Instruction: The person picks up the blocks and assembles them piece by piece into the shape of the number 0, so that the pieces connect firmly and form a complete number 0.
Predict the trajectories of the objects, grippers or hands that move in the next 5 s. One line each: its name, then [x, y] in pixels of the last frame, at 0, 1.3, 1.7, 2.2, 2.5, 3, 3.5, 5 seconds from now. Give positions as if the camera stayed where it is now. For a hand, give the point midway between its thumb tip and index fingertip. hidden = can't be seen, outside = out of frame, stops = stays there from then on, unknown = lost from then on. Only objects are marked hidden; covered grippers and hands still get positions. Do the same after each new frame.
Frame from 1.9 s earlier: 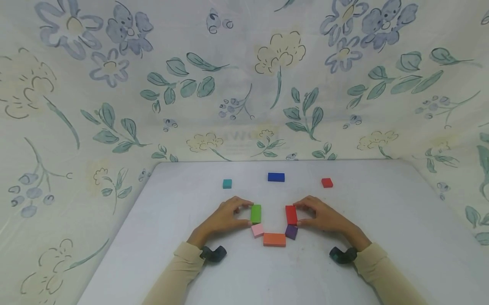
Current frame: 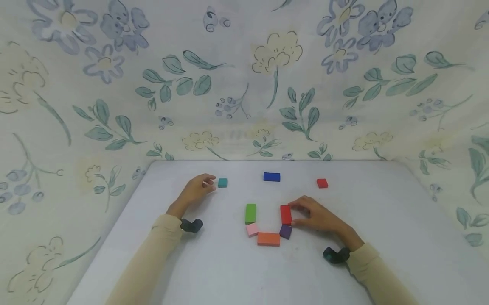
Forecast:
small teal square block: [222, 182] [223, 183] [231, 183] [248, 189] [253, 195] [256, 199] stops
left hand: [203, 182] [209, 181] [216, 182] [233, 187] [238, 192] [241, 196] stops

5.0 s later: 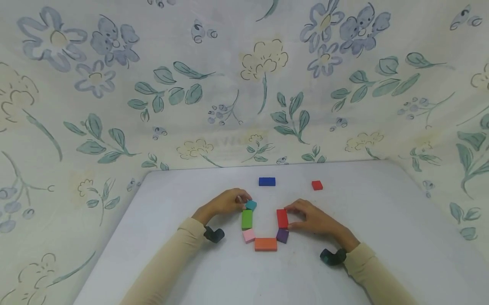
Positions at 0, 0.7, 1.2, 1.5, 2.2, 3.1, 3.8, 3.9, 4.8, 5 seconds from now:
right hand: [273, 217] [273, 217] [273, 218] [273, 217] [274, 218] [285, 200] [310, 184] [309, 185] stops

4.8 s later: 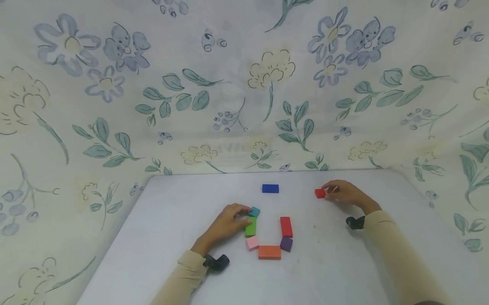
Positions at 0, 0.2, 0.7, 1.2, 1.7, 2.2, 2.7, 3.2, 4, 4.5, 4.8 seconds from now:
small red square block: [320, 193] [321, 193] [321, 193] [311, 196] [299, 200] [290, 202] [285, 207] [282, 209] stops
right hand: [310, 192] [310, 192] [311, 192] [301, 195] [289, 199] [280, 202] [274, 206] [271, 208] stops

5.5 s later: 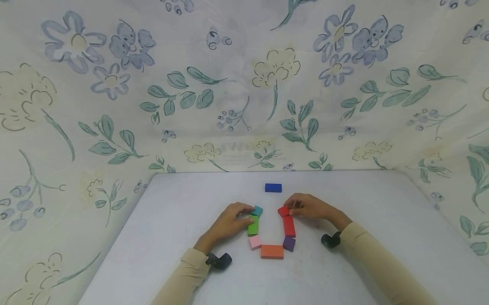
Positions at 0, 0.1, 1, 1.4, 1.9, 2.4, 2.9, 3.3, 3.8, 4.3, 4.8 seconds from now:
dark blue rectangular block: [274, 188] [274, 188] [274, 188] [274, 188] [274, 188] [272, 188] [272, 188] [271, 188] [269, 196] [269, 204] [268, 205]
right hand: [274, 210] [274, 209] [277, 206] [274, 195] [265, 186] [263, 189] [258, 189] [257, 189] [255, 198] [255, 205] [254, 206]

